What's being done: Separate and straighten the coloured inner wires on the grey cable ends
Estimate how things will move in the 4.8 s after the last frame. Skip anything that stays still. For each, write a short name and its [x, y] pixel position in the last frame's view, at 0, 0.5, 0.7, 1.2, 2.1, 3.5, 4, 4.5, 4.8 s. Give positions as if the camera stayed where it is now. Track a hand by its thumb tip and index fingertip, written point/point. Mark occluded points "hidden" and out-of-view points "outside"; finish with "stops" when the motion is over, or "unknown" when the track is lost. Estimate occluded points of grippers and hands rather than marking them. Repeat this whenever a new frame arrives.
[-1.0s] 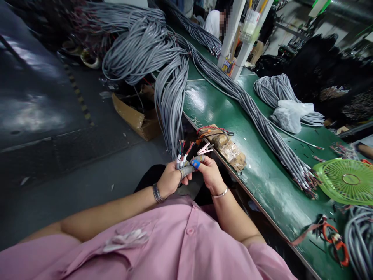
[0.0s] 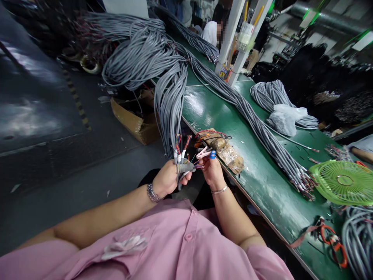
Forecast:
bunch of grey cables with coloured wire ends: [179, 157] [184, 157] [183, 156] [178, 155] [177, 158] [184, 173] [175, 164] stops
left hand: [192, 166]/[191, 171] [196, 166]/[193, 170] [195, 167]/[192, 171] [191, 163]/[189, 168] [190, 166]/[189, 171] [194, 183]/[191, 187] [189, 172]/[188, 178] [189, 174]/[188, 180] [188, 172]/[188, 176]
right hand: [214, 152]/[202, 154] [212, 150]/[202, 154] [217, 150]/[203, 154] [214, 153]/[203, 156] [215, 151]/[203, 154] [190, 174]/[192, 174] [196, 170]/[195, 169] [191, 168]/[191, 168] [192, 168]/[192, 168]

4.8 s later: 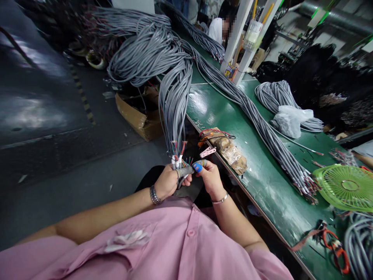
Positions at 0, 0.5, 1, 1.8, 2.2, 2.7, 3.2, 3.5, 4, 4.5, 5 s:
bunch of grey cables with coloured wire ends: [177, 161] [175, 161] [178, 162] [177, 162] [177, 155] [188, 154] stops
left hand: [191, 170]/[191, 174] [190, 167]/[189, 173] [192, 170]/[190, 176] [191, 169]/[191, 175] [192, 166]/[190, 171] [200, 164]/[198, 171] [199, 165]/[198, 171] [200, 164]/[198, 171] [200, 165]/[196, 171] [197, 163]/[196, 169] [197, 163]/[196, 166]
right hand: [196, 166]/[196, 166] [197, 168]/[197, 168] [197, 165]/[197, 168] [198, 165]/[198, 166] [219, 154]/[207, 157] [215, 150]/[208, 152] [215, 150]/[207, 152] [215, 150]/[208, 152] [217, 149]/[206, 151] [218, 151]/[206, 152] [217, 147]/[206, 150]

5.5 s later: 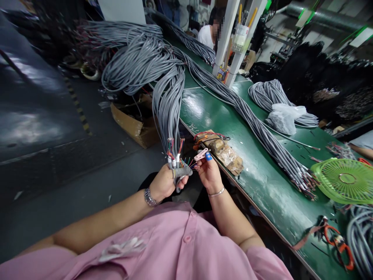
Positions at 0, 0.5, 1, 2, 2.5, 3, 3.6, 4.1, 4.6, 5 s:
bunch of grey cables with coloured wire ends: [174, 161] [176, 159] [172, 162] [173, 162] [178, 171] [173, 168] [175, 167] [173, 168] [173, 166] [177, 158]
left hand: [189, 169]/[188, 173] [192, 166]/[190, 170] [188, 167]/[187, 173] [189, 167]/[187, 173] [189, 179]/[187, 182] [187, 174]/[185, 179] [188, 176]/[186, 180] [188, 177]/[186, 183] [187, 173]/[185, 179] [192, 166]/[191, 170]
right hand: [208, 154]/[202, 154] [210, 152]/[202, 154] [208, 153]/[201, 155] [213, 153]/[199, 157] [189, 172]/[190, 172] [190, 175]/[189, 169] [192, 168]/[193, 169] [192, 170]/[191, 170] [202, 161]/[198, 164] [213, 154]/[201, 156]

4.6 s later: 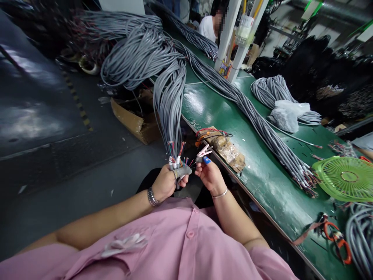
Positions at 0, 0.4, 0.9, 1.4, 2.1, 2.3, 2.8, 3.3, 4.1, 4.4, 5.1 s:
bunch of grey cables with coloured wire ends: [175, 162] [179, 154] [181, 154] [176, 159] [180, 156] [178, 157] [175, 156] [177, 157] [174, 169] [169, 171] [152, 176]
left hand: [189, 169]/[187, 175] [194, 162]/[194, 167] [196, 163]/[194, 167] [191, 166]/[190, 170] [194, 163]/[191, 167] [193, 162]/[190, 168] [191, 161]/[190, 166] [192, 161]/[190, 167] [190, 175]/[188, 181] [186, 176]/[188, 176] [169, 178]/[172, 178]
right hand: [204, 158]/[200, 161] [215, 151]/[203, 153] [211, 148]/[205, 152] [211, 150]/[203, 151] [211, 149]/[204, 151] [216, 149]/[204, 151] [213, 151]/[204, 154] [212, 148]/[204, 152] [193, 171]/[192, 169] [199, 173]/[196, 170] [209, 183]/[205, 176]

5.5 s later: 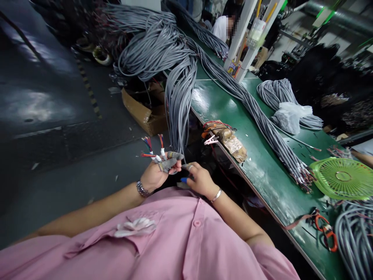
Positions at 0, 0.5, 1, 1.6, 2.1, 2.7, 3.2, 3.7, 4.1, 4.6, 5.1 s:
bunch of grey cables with coloured wire ends: [159, 157] [160, 154] [152, 150] [179, 141] [182, 147] [186, 155] [180, 146] [185, 152] [182, 148] [184, 147] [189, 153]
single grey cable: [185, 168] [171, 169] [183, 158] [190, 161] hidden hidden hidden hidden hidden hidden hidden
left hand: [176, 161]/[180, 159] [175, 156]/[178, 153] [167, 156]/[164, 148] [194, 149]/[195, 149] [193, 153]/[190, 160] [194, 164]/[192, 169] [189, 155]/[189, 160] [193, 160]/[190, 166] [193, 158]/[190, 163] [194, 155]/[192, 159] [196, 163]/[194, 167]
right hand: [187, 180]/[183, 170] [178, 174]/[174, 172] [191, 168]/[188, 165] [187, 174]/[183, 172] [197, 162]/[193, 160] [199, 158]/[199, 158] [197, 155]/[198, 157] [196, 153]/[196, 154] [199, 155]/[199, 155] [199, 158]/[200, 159] [199, 155]/[201, 157]

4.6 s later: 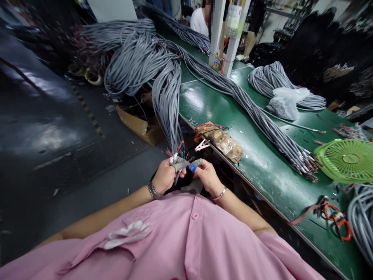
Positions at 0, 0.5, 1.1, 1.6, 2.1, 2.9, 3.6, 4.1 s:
bunch of grey cables with coloured wire ends: [174, 158] [181, 163] [177, 162] [178, 163] [182, 149] [184, 150] [184, 150] [178, 151]
left hand: [185, 164]/[184, 169] [189, 171]/[187, 176] [188, 169]/[186, 175] [189, 169]/[185, 176] [191, 158]/[188, 162] [192, 158]/[190, 162] [194, 158]/[191, 162] [189, 159]/[187, 162]
right hand: [190, 166]/[193, 167] [190, 163]/[194, 164] [193, 162]/[193, 160] [194, 162]/[194, 165] [209, 144]/[199, 148] [212, 141]/[200, 147] [208, 142]/[202, 146] [208, 143]/[201, 145]

